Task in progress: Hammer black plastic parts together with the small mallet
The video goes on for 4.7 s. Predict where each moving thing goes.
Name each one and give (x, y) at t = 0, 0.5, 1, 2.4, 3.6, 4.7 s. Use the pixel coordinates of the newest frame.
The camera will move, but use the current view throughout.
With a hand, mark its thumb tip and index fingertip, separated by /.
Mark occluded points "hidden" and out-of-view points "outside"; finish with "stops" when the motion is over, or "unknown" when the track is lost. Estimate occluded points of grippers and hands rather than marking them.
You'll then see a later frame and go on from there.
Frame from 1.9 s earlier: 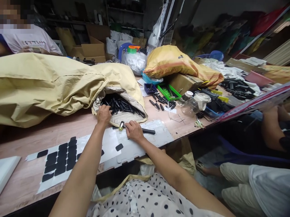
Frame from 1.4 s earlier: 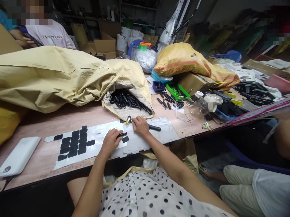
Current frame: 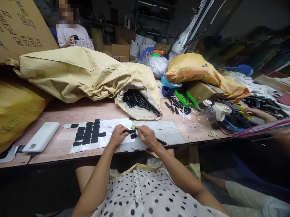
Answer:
small mallet with black handle: (148, 136) (149, 124) (149, 124) (149, 125) (147, 133) (151, 125)
left hand: (126, 133)/(129, 131) (128, 131)/(129, 130) (124, 160)/(125, 162) (130, 106)/(127, 105) (128, 132)/(129, 130) (128, 132)/(129, 130)
right hand: (138, 130)/(133, 127) (140, 121)/(137, 118) (139, 121)/(138, 119) (139, 121)/(137, 120) (137, 127)/(132, 124) (141, 121)/(138, 119)

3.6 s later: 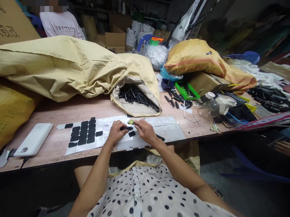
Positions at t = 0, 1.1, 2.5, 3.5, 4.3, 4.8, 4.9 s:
small mallet with black handle: (146, 130) (150, 121) (149, 121) (148, 121) (151, 121) (144, 133) (144, 133)
left hand: (127, 130)/(128, 128) (127, 129)/(128, 127) (125, 159)/(126, 159) (127, 98)/(125, 99) (127, 130)/(127, 128) stops
right hand: (135, 125)/(131, 121) (140, 117)/(136, 115) (138, 118)/(136, 115) (138, 118)/(137, 117) (140, 117)/(137, 116) (131, 128)/(126, 124) (131, 129)/(126, 126)

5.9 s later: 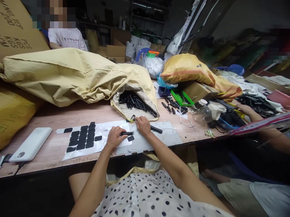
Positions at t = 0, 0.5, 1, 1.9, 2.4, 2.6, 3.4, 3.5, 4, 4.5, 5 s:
small mallet with black handle: (146, 125) (147, 125) (146, 125) (145, 125) (145, 126) (144, 126) (144, 134) (143, 135) (145, 135) (148, 124) (148, 125)
black plastic tube part: (126, 134) (136, 151) hidden hidden hidden hidden hidden hidden hidden hidden hidden
black plastic tube part: hidden hidden hidden hidden hidden (123, 117) (123, 131) (123, 131) (123, 131) (123, 132) (127, 138)
left hand: (126, 134)/(126, 133) (133, 152)/(135, 153) (125, 164)/(128, 162) (129, 103)/(130, 101) (122, 102)/(121, 99) (126, 118)/(126, 114) (125, 133)/(126, 131) (125, 133)/(125, 132) (125, 133)/(126, 131) (124, 133)/(126, 131) (130, 139)/(130, 138)
right hand: (136, 121)/(134, 118) (135, 121)/(134, 119) (135, 121)/(134, 119) (135, 122)/(134, 121) (134, 122)/(133, 121) (134, 122)/(133, 120) (132, 128)/(128, 125) (130, 130)/(127, 127) (132, 130)/(128, 127) (137, 119)/(135, 118) (137, 121)/(135, 118)

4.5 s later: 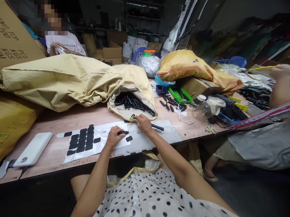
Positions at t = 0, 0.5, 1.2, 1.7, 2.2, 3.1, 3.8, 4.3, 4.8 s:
small mallet with black handle: (147, 124) (147, 124) (147, 125) (146, 125) (146, 125) (147, 125) (140, 136) (141, 137) (145, 130)
black plastic tube part: (122, 133) (125, 139) hidden hidden hidden hidden hidden hidden hidden
left hand: (124, 134)/(125, 132) (128, 140)/(129, 139) (125, 166)/(126, 164) (130, 108)/(131, 109) (120, 108)/(122, 107) (123, 134)/(125, 131) stops
right hand: (136, 120)/(133, 118) (136, 121)/(134, 118) (135, 121)/(134, 119) (135, 121)/(134, 120) (135, 122)/(134, 119) (136, 121)/(134, 120) (126, 133)/(122, 130) (126, 133)/(124, 131) (133, 125)/(129, 123)

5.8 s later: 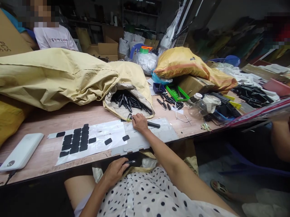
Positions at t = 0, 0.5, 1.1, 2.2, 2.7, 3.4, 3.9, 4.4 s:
small mallet with black handle: (144, 122) (143, 122) (143, 122) (145, 122) (138, 136) (143, 129) (144, 121) (144, 121)
left hand: (128, 163)/(130, 163) (128, 170)/(130, 170) (128, 111)/(131, 111) (121, 134)/(121, 132) stops
right hand: (133, 119)/(131, 118) (133, 120)/(131, 117) (132, 120)/(131, 118) (133, 119)/(131, 119) (123, 133)/(121, 131) (130, 124)/(127, 122) (133, 120)/(131, 119) (133, 120)/(131, 118)

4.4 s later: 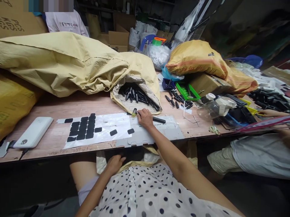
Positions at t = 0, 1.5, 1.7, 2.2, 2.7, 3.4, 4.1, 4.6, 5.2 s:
small mallet with black handle: (149, 117) (150, 119) (151, 119) (142, 129) (140, 129) (148, 116) stops
black plastic tube part: hidden (123, 122) (120, 128) (120, 127) (120, 128) (121, 127) (131, 156) hidden hidden
right hand: (138, 114)/(136, 113) (139, 115)/(137, 114) (139, 115)/(137, 114) (128, 125)/(124, 123) (125, 126)/(122, 125) (136, 112)/(134, 111) stops

